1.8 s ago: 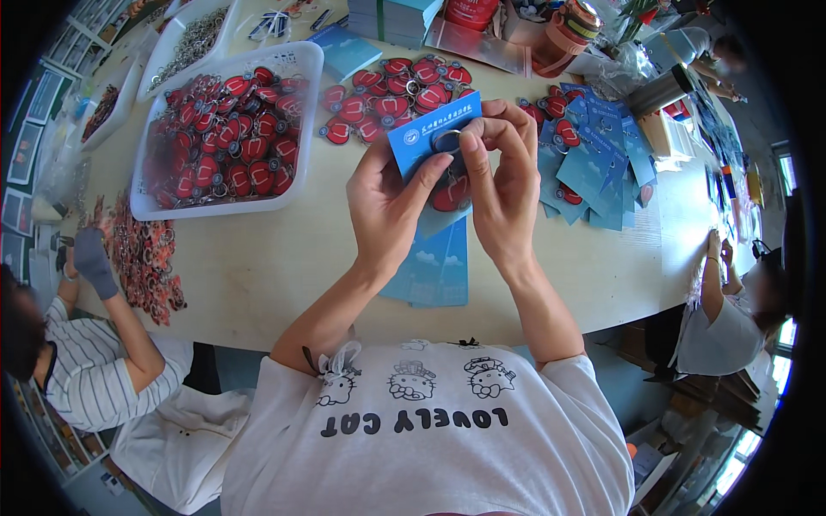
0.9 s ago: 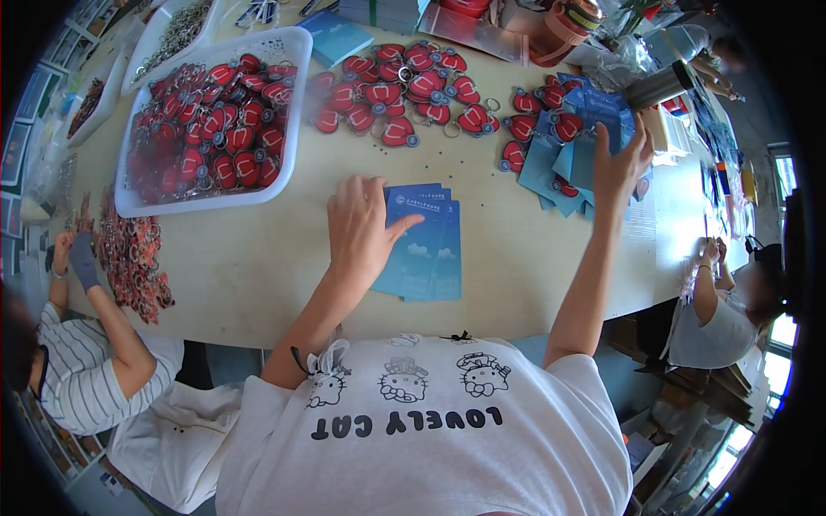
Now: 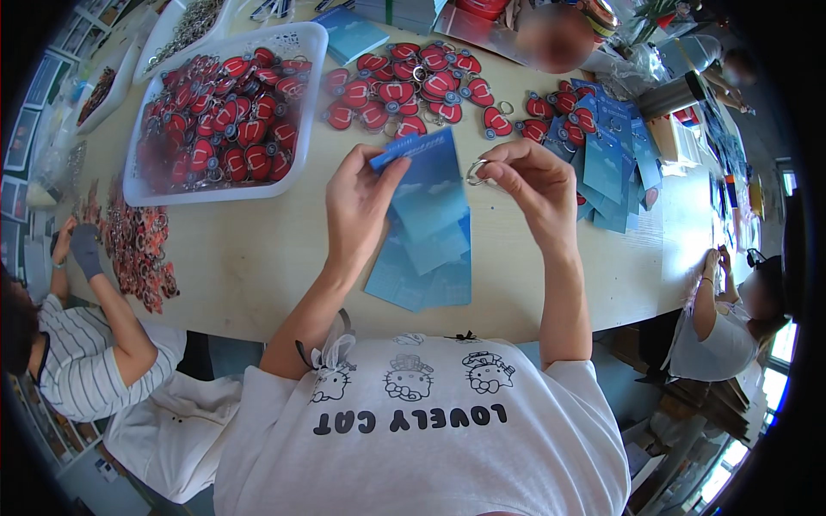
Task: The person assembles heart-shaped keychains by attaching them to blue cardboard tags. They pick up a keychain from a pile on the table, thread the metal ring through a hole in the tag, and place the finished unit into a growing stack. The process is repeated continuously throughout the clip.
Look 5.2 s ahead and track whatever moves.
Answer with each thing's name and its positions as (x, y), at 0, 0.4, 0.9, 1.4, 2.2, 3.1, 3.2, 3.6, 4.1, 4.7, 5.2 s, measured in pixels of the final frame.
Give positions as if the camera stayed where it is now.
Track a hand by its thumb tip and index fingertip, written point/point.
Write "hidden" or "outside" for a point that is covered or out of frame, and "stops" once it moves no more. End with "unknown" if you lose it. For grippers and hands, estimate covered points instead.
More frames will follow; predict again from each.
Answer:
blue cardboard tag: (426, 183) (454, 174) (448, 176) (459, 197) hidden hidden hidden hidden hidden hidden hidden
red heart keychain: (480, 172) (459, 209) (448, 217) (456, 234) hidden hidden hidden hidden hidden hidden hidden
blue cardboard tag: (436, 240) (436, 240) (436, 240) (436, 240) (413, 148) (455, 155) (455, 153) (465, 167) (620, 130) hidden hidden
red heart keychain: (496, 121) (496, 121) (496, 121) (496, 121) (499, 122) (491, 183) (488, 181) (466, 211) (584, 131) hidden hidden
blue cardboard tag: hidden hidden hidden hidden (439, 223) (439, 223) (439, 223) (438, 219) (436, 215) (399, 200) (443, 155)
red heart keychain: hidden hidden hidden hidden hidden hidden hidden (483, 90) (483, 90) (479, 100) (464, 126)
left hand: (405, 154)/(399, 163) (437, 160)/(432, 146) (434, 167)/(433, 144) (458, 182)/(445, 145) (387, 143)/(372, 133) (434, 158)/(435, 142) (437, 156)/(438, 136) (455, 158)/(455, 129) (422, 204)/(383, 166) (404, 169)/(385, 165) (441, 100)/(424, 103)
right hand: (488, 165)/(484, 156) (467, 165)/(476, 152) (468, 164)/(507, 120) (474, 186)/(501, 133) (516, 114)/(520, 106) (465, 162)/(482, 154) (471, 157)/(495, 144) (477, 152)/(482, 122) (626, 134)/(653, 122) (478, 81)/(484, 80) (460, 127)/(464, 122)

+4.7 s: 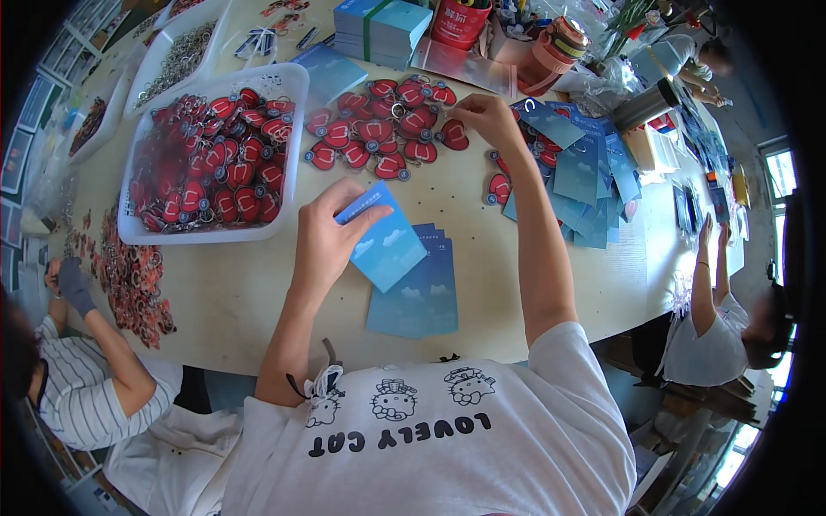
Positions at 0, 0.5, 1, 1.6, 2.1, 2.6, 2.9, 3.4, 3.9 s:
blue cardboard tag: (382, 237) (419, 194) (356, 156) (423, 187) (416, 196) (594, 148) hidden hidden hidden
red heart keychain: (453, 134) (434, 171) (450, 170) (416, 234) (404, 247) (561, 166) hidden hidden hidden
blue cardboard tag: hidden (399, 294) (399, 294) (399, 294) (399, 294) (405, 286) (398, 288) (366, 216) (416, 181)
red heart keychain: hidden hidden hidden hidden hidden (442, 94) (442, 94) (457, 151) (429, 223)
left hand: (384, 208)/(366, 205) (415, 141)/(400, 145) (349, 147)/(349, 139) (404, 174)/(408, 150) (400, 172)/(399, 148) (410, 252)/(371, 215) (410, 253)/(389, 226) (349, 184)/(355, 187) (406, 181)/(403, 161)
right hand: (452, 114)/(458, 112) (434, 165)/(438, 160) (455, 175)/(466, 161) (435, 168)/(458, 122) (428, 177)/(430, 147) (590, 139)/(607, 119) (460, 124)/(465, 109) (475, 117)/(469, 109) (424, 174)/(425, 156)

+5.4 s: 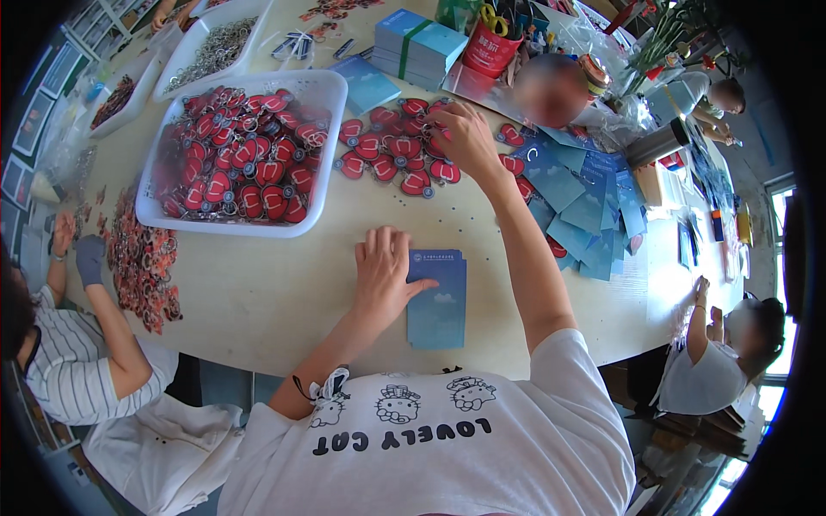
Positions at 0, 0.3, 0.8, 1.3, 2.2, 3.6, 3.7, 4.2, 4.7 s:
blue cardboard tag: (436, 299) (421, 261) (433, 176) (446, 203) hidden hidden hidden hidden hidden
red heart keychain: (441, 126) (442, 115) (415, 209) (436, 239) hidden hidden hidden hidden hidden
blue cardboard tag: hidden (446, 314) (446, 314) (446, 314) (437, 305) (434, 207) (430, 217) (449, 227) (434, 192)
red heart keychain: hidden hidden hidden hidden (445, 121) (429, 240) (425, 250) (441, 256) (442, 235)
left hand: (431, 278)/(409, 247) (415, 242)/(405, 235) (421, 166)/(413, 156) (420, 172)/(420, 155) (423, 281)/(410, 267) (425, 180)/(407, 148) (424, 186)/(405, 150) (439, 204)/(436, 180) (421, 193)/(419, 173)
right hand: (433, 131)/(431, 117) (443, 121)/(448, 118) (439, 163)/(447, 155) (442, 178)/(453, 142) (441, 130)/(438, 118) (447, 184)/(479, 113) (441, 194)/(465, 120) (455, 214)/(476, 151) (451, 206)/(452, 185)

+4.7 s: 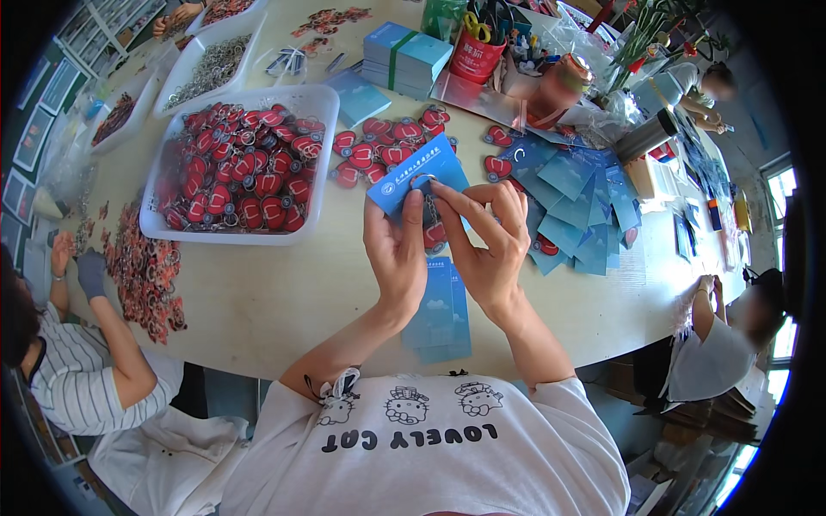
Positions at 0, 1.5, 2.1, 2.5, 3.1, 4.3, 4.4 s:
blue cardboard tag: (421, 191) (462, 230) (617, 193) hidden hidden hidden hidden
red heart keychain: (434, 235) (452, 267) (596, 170) hidden hidden hidden hidden
blue cardboard tag: (429, 304) (429, 304) (434, 310) (431, 310) (415, 291) (424, 148) (426, 147)
red heart keychain: hidden hidden hidden (436, 118) (435, 121) (458, 168) (462, 177)
left hand: (411, 196)/(410, 177) (437, 217)/(433, 201) (431, 309)/(419, 260) (422, 295)/(411, 277) (398, 281)/(396, 264) (421, 146)/(416, 130) (428, 152)/(425, 136)
right hand: (441, 207)/(440, 186) (455, 224)/(465, 210) (626, 172)/(641, 162) (420, 158)/(423, 141) (438, 119)/(447, 111) (460, 155)/(462, 137) (459, 157)/(461, 139)

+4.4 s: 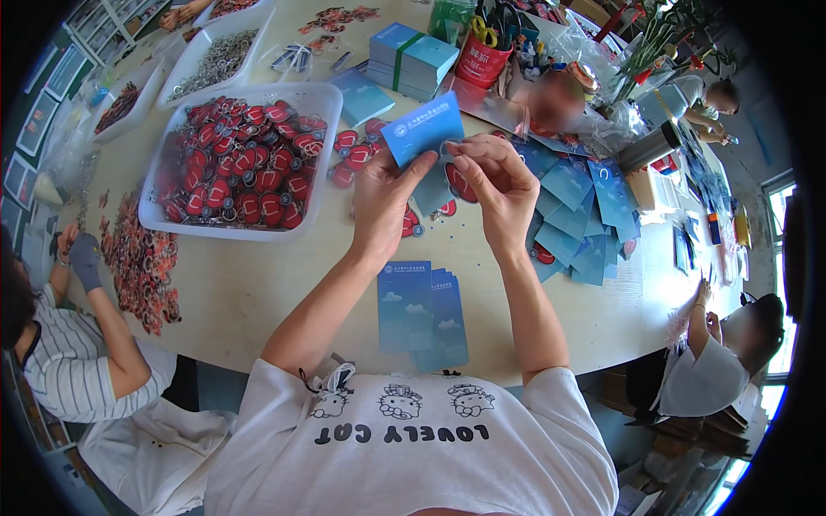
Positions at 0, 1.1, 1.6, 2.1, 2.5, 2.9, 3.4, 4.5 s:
blue cardboard tag: (427, 150) (435, 162) (432, 170) (434, 173) (591, 192) hidden hidden hidden
red heart keychain: (462, 181) (450, 195) (447, 211) (440, 216) (563, 173) hidden hidden hidden
blue cardboard tag: (405, 306) (405, 306) (405, 306) (405, 306) (405, 307) (406, 301) (366, 248) (399, 207)
red heart keychain: hidden hidden hidden hidden hidden (410, 174) (382, 182) (402, 244)
left hand: (429, 155)/(427, 138) (445, 165)/(436, 145) (429, 166)/(419, 139) (421, 169)/(406, 133) (413, 299)/(393, 247) (402, 297)/(389, 274) (343, 233)/(346, 230) (387, 195)/(397, 174)
right hand: (460, 161)/(463, 143) (465, 146)/(471, 141) (449, 158)/(455, 154) (444, 165)/(471, 114) (602, 183)/(628, 163) (404, 177)/(416, 169) (417, 175)/(421, 167) (420, 196)/(455, 146)

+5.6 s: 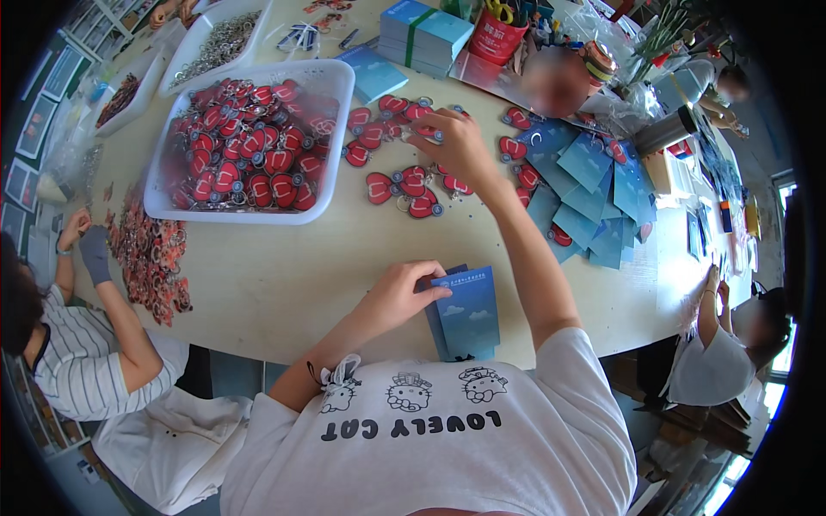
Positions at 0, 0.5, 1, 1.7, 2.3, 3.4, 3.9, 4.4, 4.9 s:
blue cardboard tag: (466, 310) (379, 199) (455, 180) (457, 189) (602, 169) hidden hidden hidden hidden
red heart keychain: (423, 125) (460, 144) (469, 203) (445, 213) (562, 164) hidden hidden hidden hidden
blue cardboard tag: hidden (458, 319) (458, 319) (458, 319) (458, 319) (415, 176) (447, 211) (447, 219) (446, 210)
red heart keychain: hidden hidden hidden hidden hidden (464, 170) (455, 174) (451, 248) (445, 244)
left hand: (446, 294)/(437, 285) (349, 171)/(350, 162) (425, 152)/(430, 143) (438, 168)/(437, 145) (450, 284)/(434, 244) (366, 152)/(367, 148) (451, 194)/(434, 159) (441, 185)/(437, 161) (433, 179)/(436, 159)
right hand: (420, 140)/(423, 127) (461, 126)/(461, 132) (456, 171)/(469, 165) (463, 159)/(489, 126) (615, 170)/(631, 146) (466, 165)/(463, 151) (453, 175)/(459, 155) (456, 172)/(482, 137) (461, 171)/(461, 162)

